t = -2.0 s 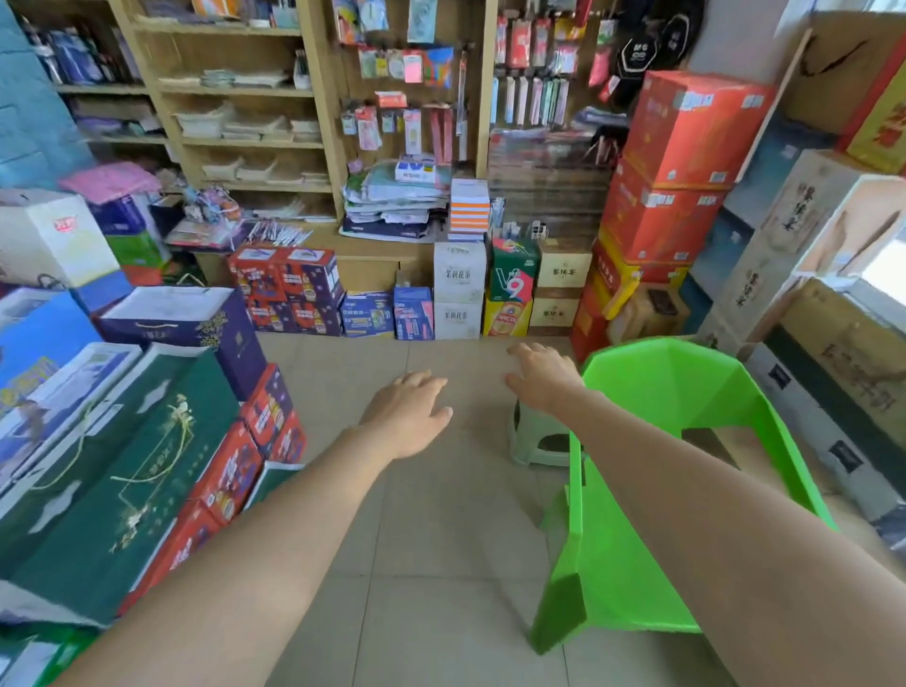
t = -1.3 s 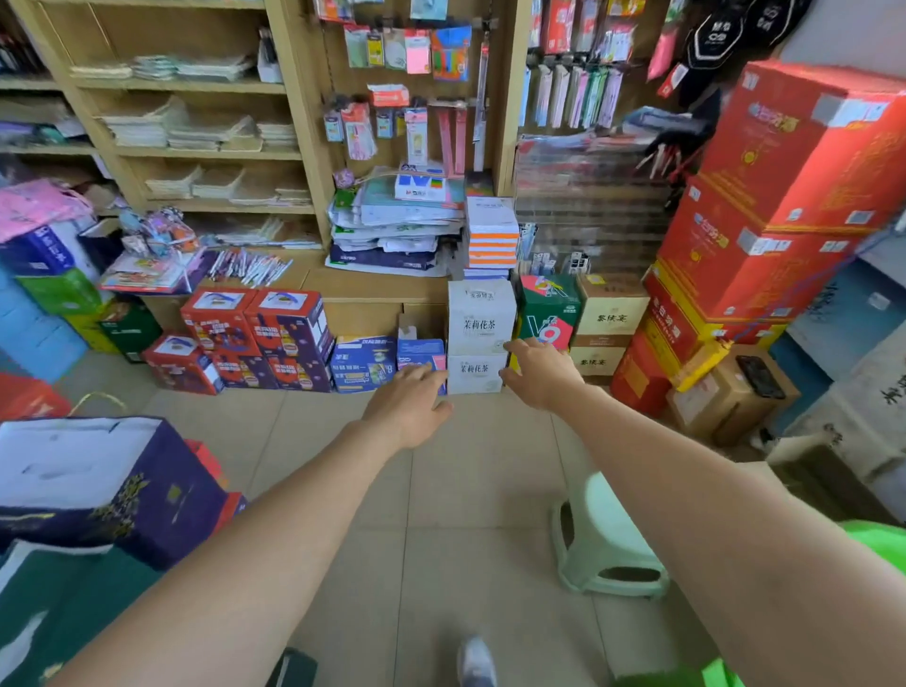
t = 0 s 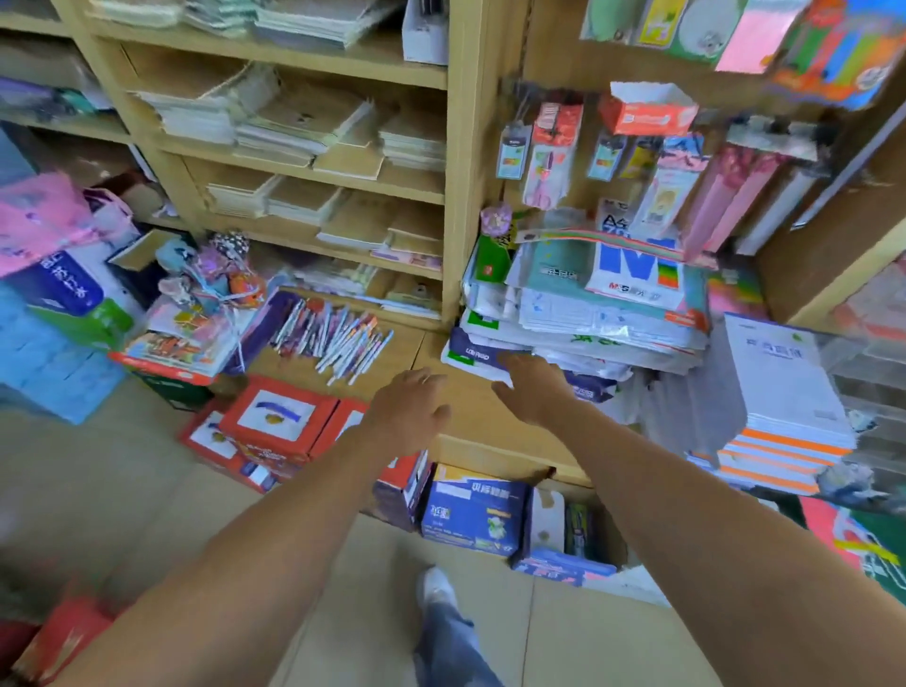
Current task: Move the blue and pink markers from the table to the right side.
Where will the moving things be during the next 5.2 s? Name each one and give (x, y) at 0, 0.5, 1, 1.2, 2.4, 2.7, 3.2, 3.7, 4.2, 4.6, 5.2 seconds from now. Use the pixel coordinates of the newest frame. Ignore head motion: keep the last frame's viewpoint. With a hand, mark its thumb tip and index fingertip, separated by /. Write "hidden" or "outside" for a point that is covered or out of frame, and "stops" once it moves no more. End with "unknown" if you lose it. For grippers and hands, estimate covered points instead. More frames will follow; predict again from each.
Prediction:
left hand: (447, 400)/(442, 368) (355, 306)/(352, 291) (290, 291)/(296, 283) (290, 297)/(298, 290) (326, 356)/(340, 338) (324, 359)/(339, 339) (316, 352)/(328, 336) (318, 351)/(327, 340) (328, 348)/(333, 341) (334, 351)/(337, 342) (345, 346)/(345, 348)
right hand: (493, 380)/(501, 353) (390, 287)/(394, 276) (329, 282)/(341, 275) (327, 290)/(337, 283) (373, 363)/(385, 353) (374, 360)/(385, 362) (342, 339)/(354, 343) (352, 347)/(363, 348) (378, 337)/(386, 338) (387, 350)/(395, 350) (390, 348)/(396, 355)

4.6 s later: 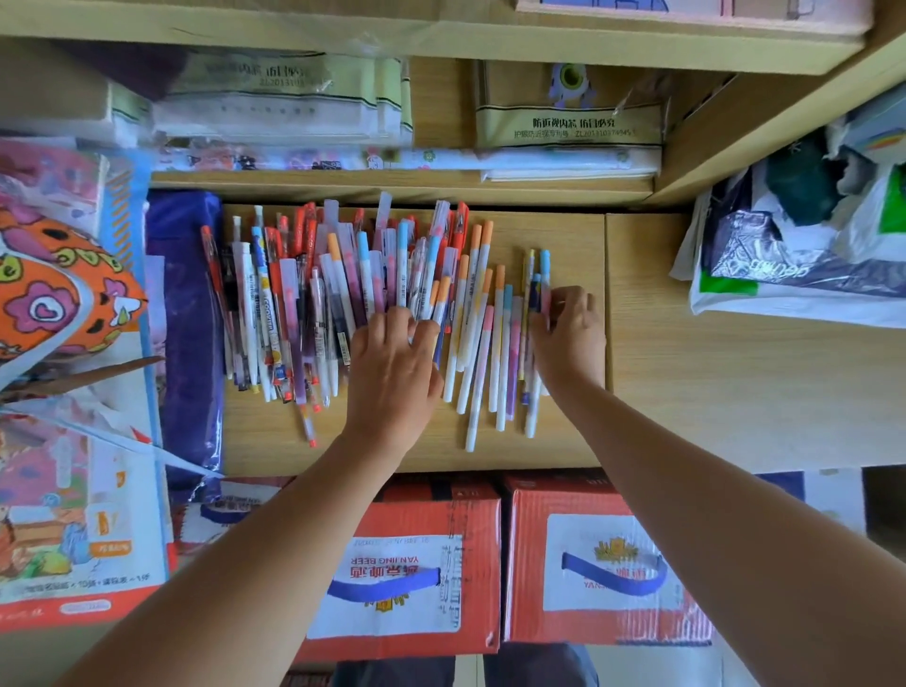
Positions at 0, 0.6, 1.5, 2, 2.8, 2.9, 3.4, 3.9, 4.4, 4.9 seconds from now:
pair of blue-capped white markers: (539, 340) (550, 326) (568, 351) (578, 350) (639, 356) (647, 363) (613, 374) (595, 381) (628, 377) (645, 377)
pair of pink-capped white markers: (540, 356) (540, 356) (540, 356) (540, 356) (540, 356) (540, 356) (540, 356) (540, 356) (520, 343) (512, 345)
left hand: (423, 365)/(418, 337) (450, 347)/(447, 347) (479, 355)/(466, 356) (519, 364)/(495, 364) (584, 367)/(568, 354) (572, 376)/(561, 353) (474, 371)/(470, 371) (482, 395)/(476, 397) (565, 365)/(539, 340) (554, 370)/(532, 370)
right hand: (541, 309)/(554, 300) (544, 301)/(557, 310) (554, 329)/(567, 330) (555, 328)/(566, 320) (605, 317)/(596, 345) (608, 323)/(604, 348) (573, 345)/(591, 352) (563, 352)/(573, 360) (601, 347)/(604, 359) (613, 349)/(615, 361)

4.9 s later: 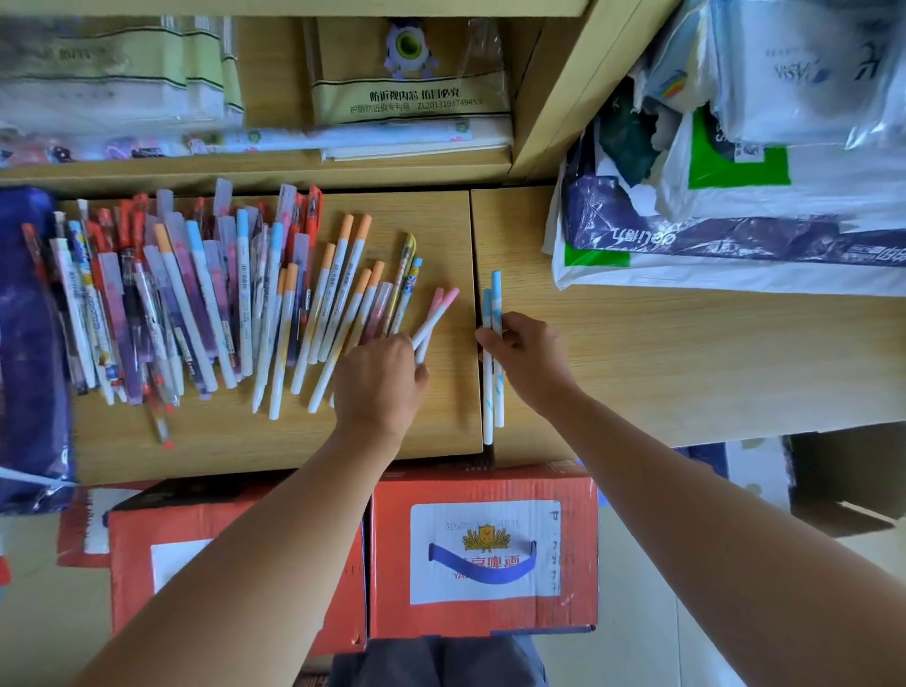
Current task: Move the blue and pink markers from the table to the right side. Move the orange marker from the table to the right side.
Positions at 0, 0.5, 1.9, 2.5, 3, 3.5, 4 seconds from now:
pair of blue-capped white markers: (493, 357) (582, 391) outside outside outside outside outside
pair of pink-capped white markers: (422, 334) (477, 330) (728, 356) (740, 359) (774, 364) (780, 364) hidden
left hand: (420, 355)/(400, 357) (498, 354)/(471, 368) (845, 356)/(802, 372) (847, 375)/(828, 348) (892, 361)/(858, 337) (820, 376)/(822, 329) (813, 377)/(805, 330)
right hand: (480, 330)/(486, 343) (562, 352)/(562, 364) outside outside outside (865, 353)/(887, 324) (889, 344)/outside

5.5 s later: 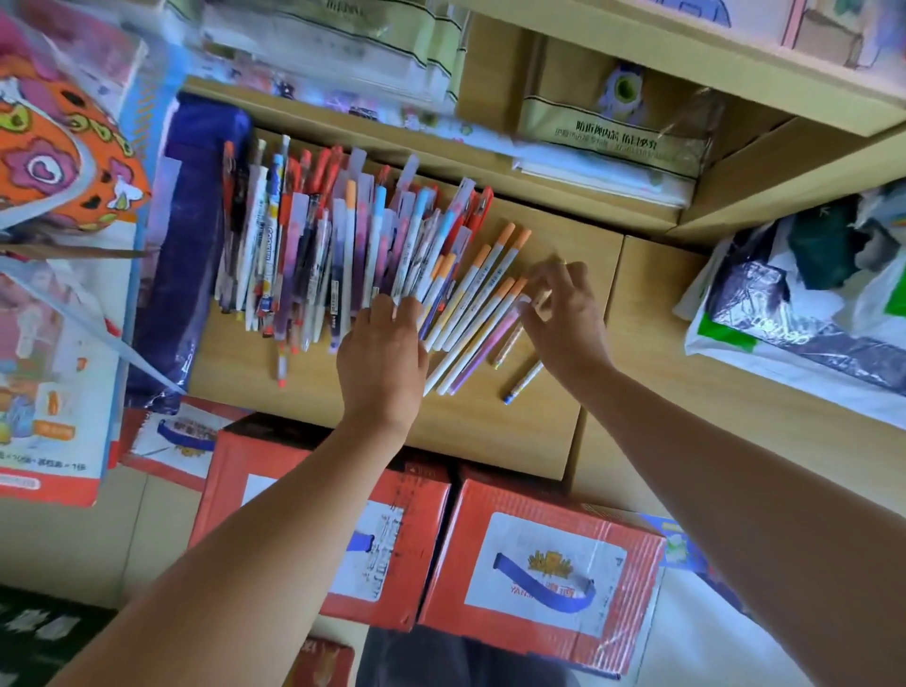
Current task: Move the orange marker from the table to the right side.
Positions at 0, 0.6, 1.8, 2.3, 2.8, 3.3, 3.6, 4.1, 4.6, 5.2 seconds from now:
bunch of orange-capped white markers: (474, 305) (474, 305) (474, 305) (474, 305) (474, 305) (477, 311) (477, 319) (451, 299) (432, 300) (437, 312)
blue patterned pen: (545, 361) (572, 379) (583, 344) hidden hidden hidden hidden hidden hidden (568, 333)
left hand: (411, 344)/(409, 317) (461, 359)/(450, 338) (451, 358)/(437, 336) (448, 354)/(434, 331) (466, 359)/(438, 359) (461, 371)/(437, 364) (461, 377)/(442, 382) (413, 354)/(415, 360) (394, 355)/(397, 365) (391, 356)/(395, 368)
right hand: (522, 303)/(529, 277) (581, 345)/(611, 340) (581, 349)/(584, 335) (509, 292)/(529, 261) (494, 293)/(519, 270) (499, 304)/(512, 278) (502, 307)/(507, 285) (501, 248)/(530, 222) (455, 247)/(505, 232) (458, 278)/(495, 261)

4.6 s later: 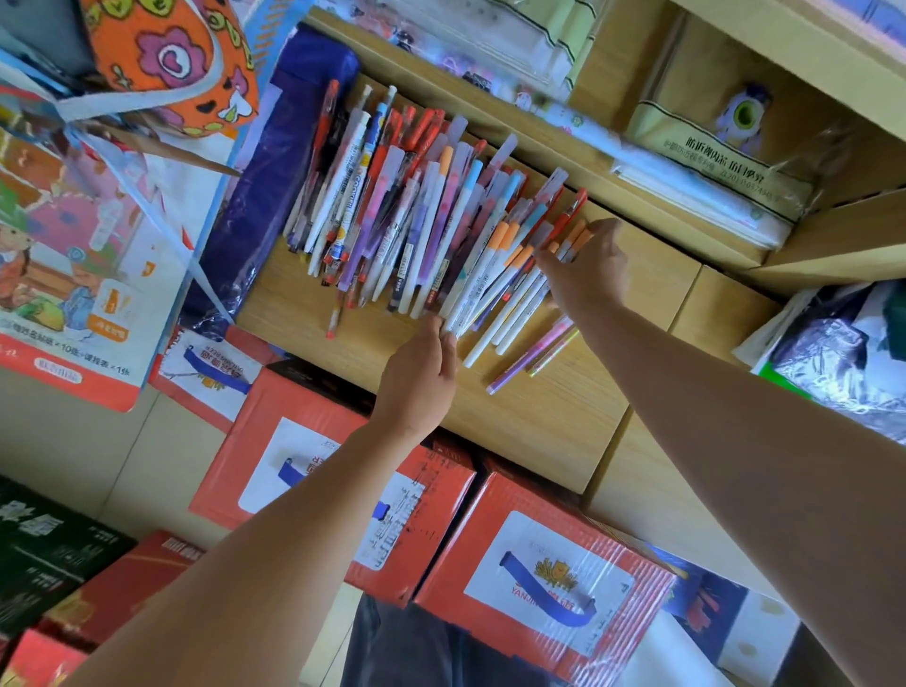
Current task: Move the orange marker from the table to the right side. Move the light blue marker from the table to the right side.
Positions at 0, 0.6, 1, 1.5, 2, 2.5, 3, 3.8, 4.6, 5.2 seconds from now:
bunch of orange-capped white markers: (498, 286) (499, 299) (504, 298) (504, 302) (538, 321) (725, 409) outside (890, 572) (903, 586) outside
left hand: (449, 332)/(449, 343) (446, 332)/(447, 346) (446, 334)/(447, 343) (448, 337)/(449, 344) (518, 346)/(493, 349) (703, 473)/(677, 480) (901, 625)/(878, 645) (903, 611)/(901, 578) outside outside
right hand: (532, 238)/(584, 235) (526, 271)/(565, 262) (527, 277)/(554, 280) (540, 280)/(558, 276) (581, 280)/(569, 285) (761, 381)/(763, 399) outside outside outside outside

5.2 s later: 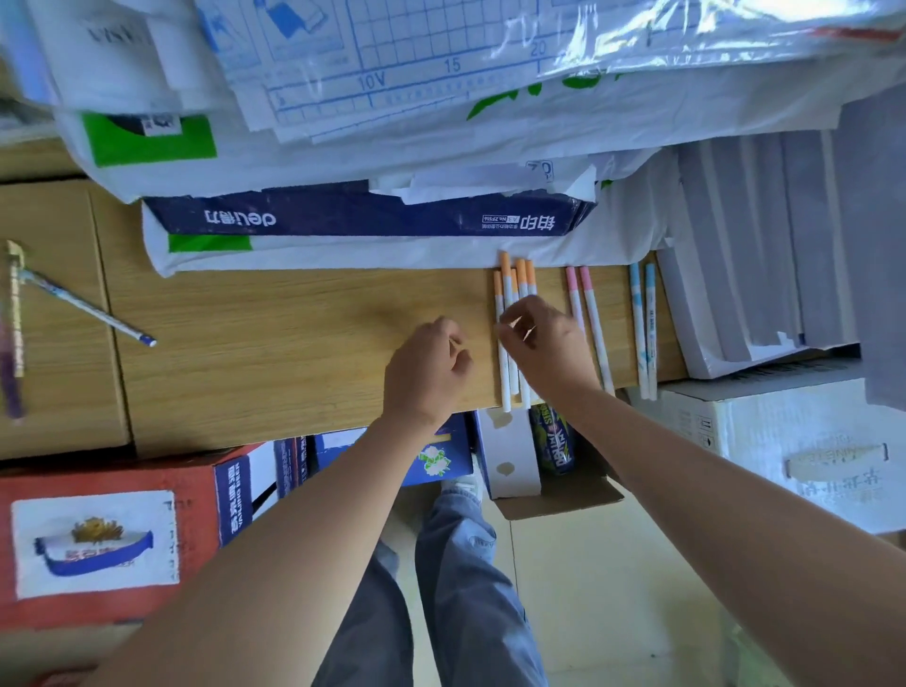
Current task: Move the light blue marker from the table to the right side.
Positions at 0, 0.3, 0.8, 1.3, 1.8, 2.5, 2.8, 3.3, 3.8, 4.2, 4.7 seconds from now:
blue patterned pen: (88, 307) (88, 307) (88, 307) outside outside stops
left hand: (463, 348)/(460, 339) (287, 352)/(290, 342) (3, 431)/outside outside outside outside outside outside outside outside outside
right hand: (499, 323)/(506, 321) (326, 327)/(331, 327) (110, 345)/(115, 312) (21, 343)/(22, 324) outside outside outside outside outside outside outside

